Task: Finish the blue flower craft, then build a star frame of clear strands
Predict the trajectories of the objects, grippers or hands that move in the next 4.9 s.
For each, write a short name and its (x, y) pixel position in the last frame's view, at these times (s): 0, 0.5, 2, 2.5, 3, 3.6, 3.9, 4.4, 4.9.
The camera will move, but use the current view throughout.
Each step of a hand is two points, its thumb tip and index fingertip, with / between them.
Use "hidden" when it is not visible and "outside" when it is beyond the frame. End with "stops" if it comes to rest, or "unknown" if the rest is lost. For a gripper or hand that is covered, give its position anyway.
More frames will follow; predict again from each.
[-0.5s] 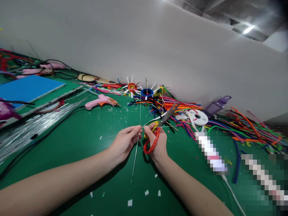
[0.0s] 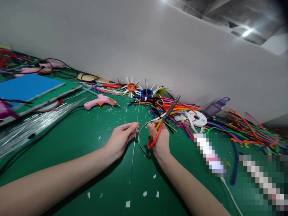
scissors with red and yellow handles: (162, 122) (203, 108) (177, 113) (183, 111) (197, 108) (198, 107) (202, 105) (201, 105) (185, 110)
cross frame of clear strands: (137, 124) (137, 122) (138, 111) (142, 112) (147, 120) (139, 114) (133, 109) (133, 109) (133, 111)
left hand: (139, 125)/(139, 124) (139, 119)/(139, 122) (137, 113)/(137, 109) (142, 114)/(141, 110) (142, 122)/(141, 116) (138, 115)/(142, 114) (137, 112)/(135, 109) (133, 109)/(133, 110) (133, 111)/(134, 113)
right hand: (148, 124)/(154, 123) (189, 111)/(191, 106) (169, 117)/(177, 115) (174, 116)/(183, 117) (184, 114)/(191, 114) (186, 113)/(193, 115) (188, 112)/(195, 109) (187, 111)/(195, 110) (173, 116)/(185, 114)

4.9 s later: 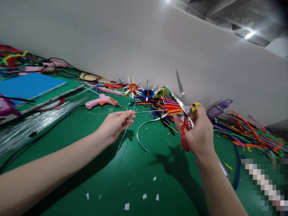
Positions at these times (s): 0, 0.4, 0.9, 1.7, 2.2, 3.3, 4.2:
scissors with red and yellow handles: (188, 112) (164, 119) (179, 114) (153, 152) (154, 151) (170, 148) (165, 154)
cross frame of clear strands: (134, 112) (131, 112) (131, 115) (133, 137) (137, 137) (130, 131) (136, 146)
left hand: (134, 112)/(135, 114) (128, 111)/(131, 113) (130, 116)/(132, 115) (133, 138)/(135, 135) (135, 139)/(139, 137) (131, 130)/(131, 129) (138, 141)/(137, 144)
right hand: (175, 118)/(187, 115) (161, 126)/(169, 123) (164, 121)/(178, 117) (152, 161)/(158, 151) (154, 160)/(160, 150) (169, 159)/(172, 156) (170, 158)/(171, 151)

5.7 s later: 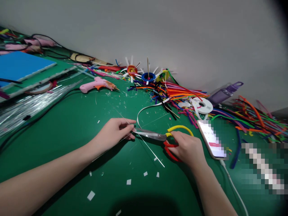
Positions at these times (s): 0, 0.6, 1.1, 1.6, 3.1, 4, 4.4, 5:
right hand: (168, 140)/(171, 136) (167, 140)/(171, 138) (167, 141)/(171, 139) (167, 141)/(171, 139) (168, 142)/(170, 137) (169, 143)/(172, 140) (169, 142)/(172, 140) (169, 143)/(173, 142)

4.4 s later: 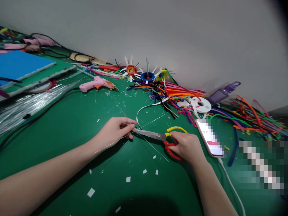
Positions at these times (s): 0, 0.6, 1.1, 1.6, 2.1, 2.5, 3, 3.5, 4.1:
scissors with red and yellow handles: (162, 137) (162, 137) (163, 137) (163, 137) (166, 134) (189, 121) (200, 122) (201, 119) (191, 119)
cross frame of clear strands: (135, 130) (135, 129) (135, 129) (135, 128) (136, 129) (136, 126) (136, 124) (137, 128) (137, 127)
left hand: (137, 126)/(138, 125) (136, 126)/(138, 125) (137, 126)/(138, 125) (136, 126)/(138, 124) (136, 125)/(138, 124) (138, 123)/(138, 122) (138, 124)/(136, 121) (137, 128)/(138, 122) (138, 128)/(140, 119)
right hand: (168, 141)/(171, 139) (167, 141)/(172, 140) (168, 140)/(172, 140) (168, 140)/(173, 141) (171, 137)/(175, 138) (179, 127)/(189, 131) (187, 124)/(196, 124) (188, 121)/(193, 123) (180, 126)/(192, 130)

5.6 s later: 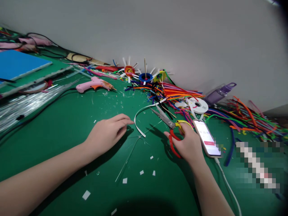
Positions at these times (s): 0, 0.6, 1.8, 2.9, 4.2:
scissors with red and yellow handles: (171, 125) (185, 123) hidden (162, 133) (167, 131)
cross frame of clear strands: (140, 137) (140, 137) (137, 119) stops
left hand: (127, 127)/(134, 125) (137, 137)/(136, 135) (130, 114)/(132, 117) (131, 117)/(131, 118) (131, 118)/(131, 119)
right hand: (168, 132)/(176, 131) (173, 129)/(182, 127) unknown

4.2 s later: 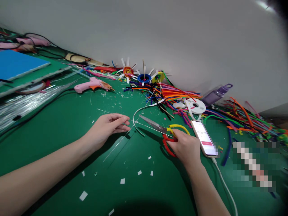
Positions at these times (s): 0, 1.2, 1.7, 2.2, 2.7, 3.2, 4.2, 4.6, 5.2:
scissors with red and yellow handles: (165, 131) (181, 121) (181, 120) (180, 121) (181, 121) (181, 121) (169, 124) stops
cross frame of clear strands: (136, 122) (134, 118) (130, 104) (140, 115) (139, 121) (147, 129) (143, 129) stops
left hand: (129, 118)/(129, 119) (126, 114)/(126, 115) (122, 113)/(124, 111) (132, 136)/(140, 132) (131, 136)/(136, 137) (130, 134)/(137, 138) (132, 135)/(136, 132) (128, 125)/(131, 120) (135, 137)/(140, 121)
right hand: (167, 135)/(172, 135) (172, 126)/(178, 129) (172, 126)/(178, 130) (172, 127)/(179, 132) (173, 127)/(180, 132) (175, 126)/(179, 129) (171, 132)/(173, 130) (172, 130)/(176, 123) (156, 139)/(155, 133)

